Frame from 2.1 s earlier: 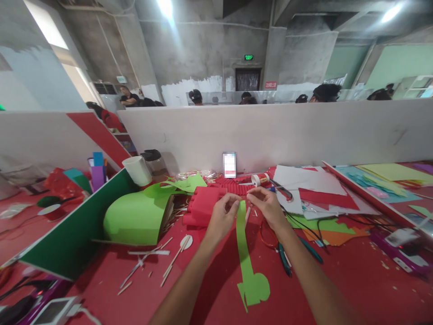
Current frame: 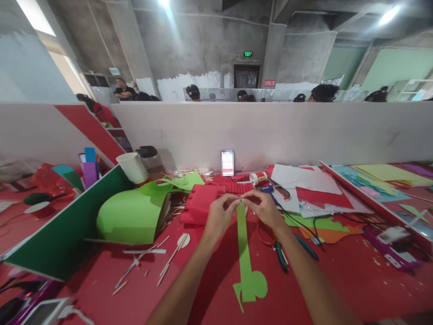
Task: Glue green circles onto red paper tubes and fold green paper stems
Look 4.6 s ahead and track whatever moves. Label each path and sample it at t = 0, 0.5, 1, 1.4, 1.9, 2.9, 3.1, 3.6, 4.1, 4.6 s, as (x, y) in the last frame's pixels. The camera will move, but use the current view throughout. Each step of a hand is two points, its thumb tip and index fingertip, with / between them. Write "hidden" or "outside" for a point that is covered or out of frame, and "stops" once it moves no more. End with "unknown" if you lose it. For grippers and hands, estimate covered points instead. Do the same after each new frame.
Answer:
long green paper strip: (244, 249) (244, 249) (244, 249) (252, 246) (250, 248) (249, 255) (247, 255) (242, 254) (244, 247) (245, 245)

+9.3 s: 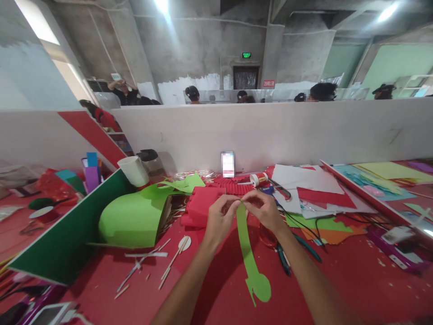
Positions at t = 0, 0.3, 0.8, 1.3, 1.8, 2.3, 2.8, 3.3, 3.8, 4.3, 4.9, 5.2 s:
long green paper strip: (246, 246) (247, 244) (249, 241) (253, 240) (255, 238) (252, 236) (255, 240) (249, 238) (248, 229) stops
left hand: (239, 203)/(240, 202) (239, 202)/(239, 201) (245, 196)/(245, 198) (247, 198)/(246, 198) (248, 197)/(249, 201) (249, 195)/(249, 198) (251, 196)/(250, 199) (251, 198)/(252, 195) (250, 197)/(251, 194) (248, 194)/(251, 195) stops
right hand: (244, 203)/(242, 202) (244, 204)/(242, 200) (248, 196)/(246, 196) (249, 199)/(247, 197) (251, 197)/(250, 197) (253, 195)/(251, 194) (252, 197)/(250, 194) (253, 195)/(254, 190) stops

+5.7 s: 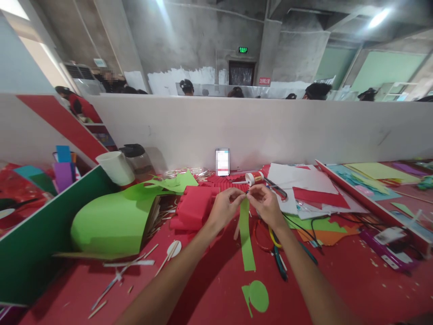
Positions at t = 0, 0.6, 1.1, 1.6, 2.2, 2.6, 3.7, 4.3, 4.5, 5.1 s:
right hand: (248, 196)/(250, 192) (248, 196)/(245, 196) (247, 198)/(244, 195) (248, 195)/(247, 194) (247, 196)/(245, 197) (245, 198)/(243, 198) (247, 197)/(245, 193) stops

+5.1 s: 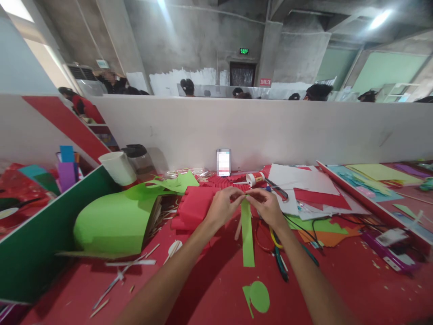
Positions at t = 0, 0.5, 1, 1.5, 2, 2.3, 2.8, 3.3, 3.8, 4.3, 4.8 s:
long green paper strip: (247, 232) (254, 232) (262, 231) (251, 231) (246, 230) (245, 231) (243, 233) (244, 232) (241, 224) (242, 224) (244, 225)

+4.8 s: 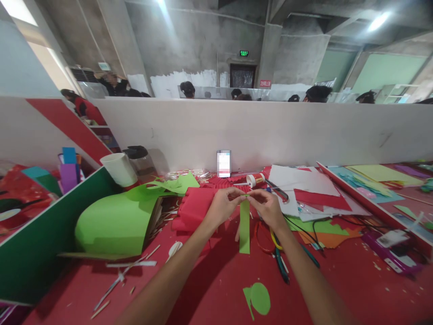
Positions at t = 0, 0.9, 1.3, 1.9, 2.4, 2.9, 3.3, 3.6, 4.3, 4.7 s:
long green paper strip: (245, 226) (258, 230) (259, 232) (252, 231) (245, 224) (245, 225) (242, 231) (243, 232) (242, 230) (241, 222)

